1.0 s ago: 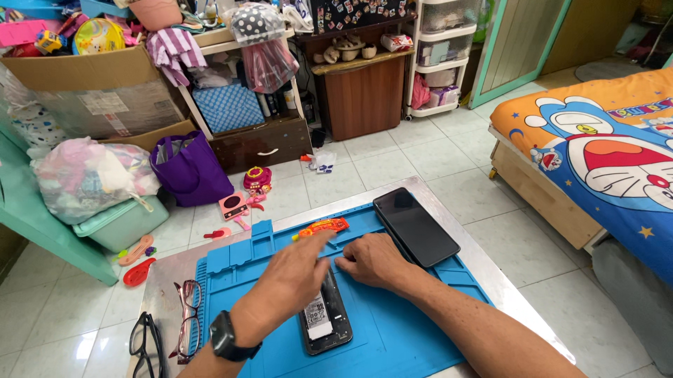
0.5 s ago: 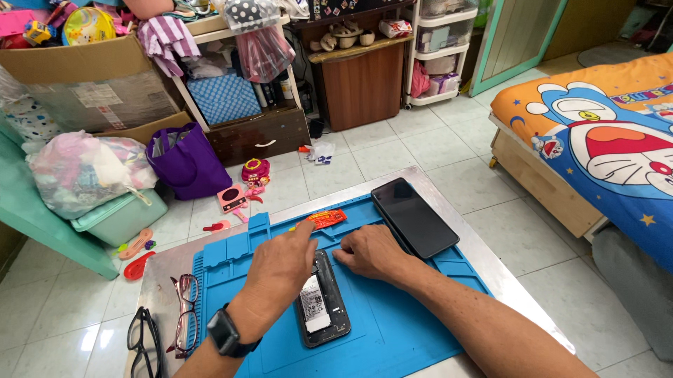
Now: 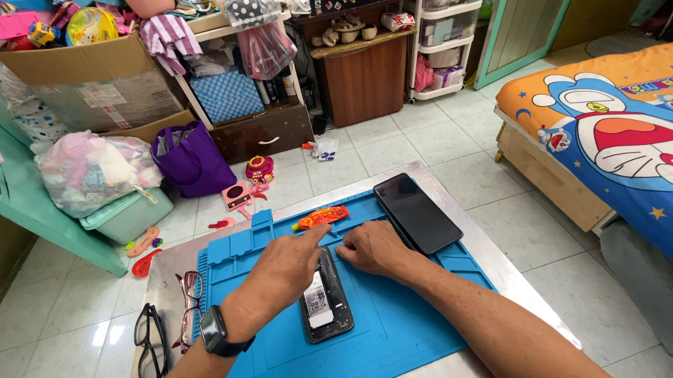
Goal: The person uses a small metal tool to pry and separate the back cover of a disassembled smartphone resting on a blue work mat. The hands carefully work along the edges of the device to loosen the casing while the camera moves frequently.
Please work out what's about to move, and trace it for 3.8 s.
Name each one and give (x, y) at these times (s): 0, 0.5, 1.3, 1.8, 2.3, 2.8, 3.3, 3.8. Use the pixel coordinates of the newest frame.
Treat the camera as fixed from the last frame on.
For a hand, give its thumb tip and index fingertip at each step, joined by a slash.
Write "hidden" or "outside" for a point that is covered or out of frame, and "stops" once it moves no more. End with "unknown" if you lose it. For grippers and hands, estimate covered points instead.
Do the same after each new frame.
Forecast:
left hand: (316, 253)/(329, 227) (322, 244)/(326, 227) (319, 240)/(316, 226) (316, 241)/(315, 232) (312, 243)/(322, 223) (307, 255)/(331, 226) (321, 245)/(330, 229) (324, 245)/(320, 232)

